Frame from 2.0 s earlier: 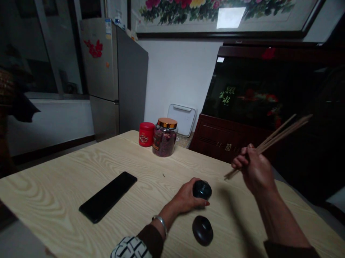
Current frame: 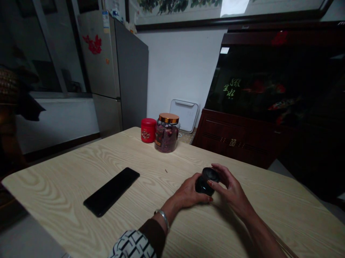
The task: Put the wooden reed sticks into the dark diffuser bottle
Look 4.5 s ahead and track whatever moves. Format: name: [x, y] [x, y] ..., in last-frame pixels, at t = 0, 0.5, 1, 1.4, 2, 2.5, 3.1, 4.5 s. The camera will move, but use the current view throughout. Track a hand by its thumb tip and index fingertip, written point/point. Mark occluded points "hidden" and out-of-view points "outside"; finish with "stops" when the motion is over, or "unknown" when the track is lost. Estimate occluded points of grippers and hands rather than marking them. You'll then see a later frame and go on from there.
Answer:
dark glass diffuser bottle: [204, 187] [204, 186] [204, 187] [205, 187] [204, 187] [208, 193] [219, 205] [209, 193]
round dark bottle cap: [211, 175] [210, 175] [210, 176] [210, 176] [210, 177] [214, 182] [223, 187] [217, 183]
left hand: [214, 202]/[208, 179] [213, 202]/[209, 180] [213, 202]/[208, 179] [213, 202]/[208, 179] [213, 202]/[210, 179] [209, 211]/[211, 178] [204, 140]/[193, 162] [219, 211]/[213, 183]
right hand: [210, 180]/[212, 166] [206, 185]/[210, 164] [225, 174]/[225, 164] [239, 171]/[232, 167] [208, 181]/[210, 170] [214, 187]/[218, 172] [290, 156]/[278, 188] [216, 183]/[218, 173]

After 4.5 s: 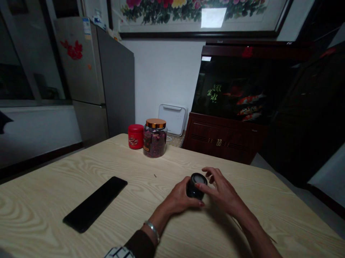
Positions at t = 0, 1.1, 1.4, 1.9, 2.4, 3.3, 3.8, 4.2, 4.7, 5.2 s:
round dark bottle cap: [199, 181] [197, 179] [198, 180] [199, 180] [213, 205] [187, 232] stops
wooden reed stick: hidden hidden hidden hidden hidden [222, 204] [219, 174] [224, 152] [214, 156] [204, 160]
right hand: [199, 181]/[202, 172] [198, 186]/[195, 172] [196, 187]/[195, 170] [198, 187]/[194, 175] [211, 210]/[214, 194] [228, 206]/[226, 207] [221, 178]/[222, 179] [219, 158]/[219, 155] [208, 163]/[210, 160] [199, 172]/[200, 172]

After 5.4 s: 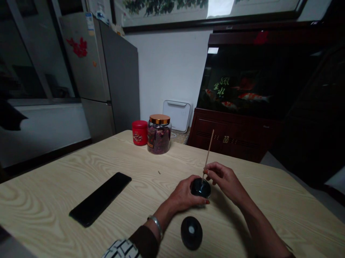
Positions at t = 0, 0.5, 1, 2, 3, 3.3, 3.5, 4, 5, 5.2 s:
wooden reed stick: hidden hidden [230, 189] [241, 157] hidden hidden hidden hidden hidden hidden
wooden reed stick: hidden hidden hidden hidden hidden hidden hidden [234, 194] [246, 154] [242, 153]
right hand: [207, 170]/[205, 171] [229, 189]/[234, 192] [230, 188]/[234, 192] [246, 151]/[245, 152] [229, 172]/[229, 176] [234, 192]/[235, 193] [235, 193]/[236, 193] [236, 193]/[238, 195] [249, 151]/[250, 151] [242, 152]/[243, 152]

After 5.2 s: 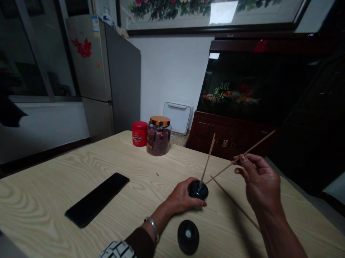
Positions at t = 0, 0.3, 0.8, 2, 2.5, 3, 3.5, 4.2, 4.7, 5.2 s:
wooden reed stick: [240, 158] [233, 159] [223, 161] hidden hidden hidden hidden hidden hidden hidden
wooden reed stick: hidden hidden hidden hidden [231, 197] [237, 190] [253, 157] [234, 158] [216, 161] [213, 161]
right hand: [240, 156]/[241, 157] [233, 158]/[234, 158] [224, 161]/[224, 161] [233, 199]/[234, 199] [235, 198]/[234, 198] [235, 189]/[239, 193] [252, 156]/[254, 155] [231, 159]/[231, 159] [213, 167]/[212, 168] [208, 169]/[207, 170]

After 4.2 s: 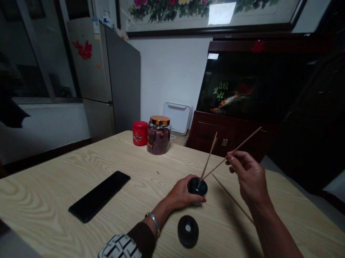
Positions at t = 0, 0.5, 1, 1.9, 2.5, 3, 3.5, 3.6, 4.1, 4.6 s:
wooden reed stick: [231, 154] [214, 157] [211, 158] hidden hidden hidden hidden hidden hidden hidden
wooden reed stick: hidden hidden hidden hidden [230, 195] [240, 181] [253, 162] [257, 159] [238, 154] [218, 156]
right hand: [228, 155]/[228, 155] [211, 163]/[211, 164] [207, 165]/[205, 167] [234, 195]/[233, 195] [234, 194]/[232, 195] unknown

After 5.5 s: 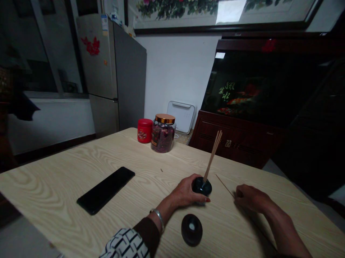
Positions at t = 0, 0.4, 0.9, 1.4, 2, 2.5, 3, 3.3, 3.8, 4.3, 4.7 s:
dark glass diffuser bottle: [202, 188] [201, 188] [201, 188] [201, 188] [201, 188] [200, 189] [200, 188] [202, 185] [204, 171] [207, 174] [207, 174]
wooden reed stick: [235, 199] [236, 200] [235, 188] [248, 161] [239, 153] [218, 157] hidden hidden hidden hidden hidden
left hand: [210, 203]/[205, 181] [210, 203]/[205, 181] [210, 203]/[205, 181] [210, 203]/[205, 181] [210, 203]/[205, 180] [210, 203]/[206, 180] [209, 203]/[204, 180] [206, 205]/[200, 172] [200, 189]/[198, 175] [198, 189]/[201, 169] [213, 150]/[207, 107]
right hand: [239, 200]/[239, 199] [240, 201]/[239, 200] [235, 188]/[238, 192] [247, 162]/[247, 158] [233, 158]/[235, 157] [213, 166]/[214, 165] [206, 186]/[205, 173] [203, 189]/[201, 176] [206, 171]/[209, 162] [231, 183]/[229, 171] [337, 155]/[316, 103]

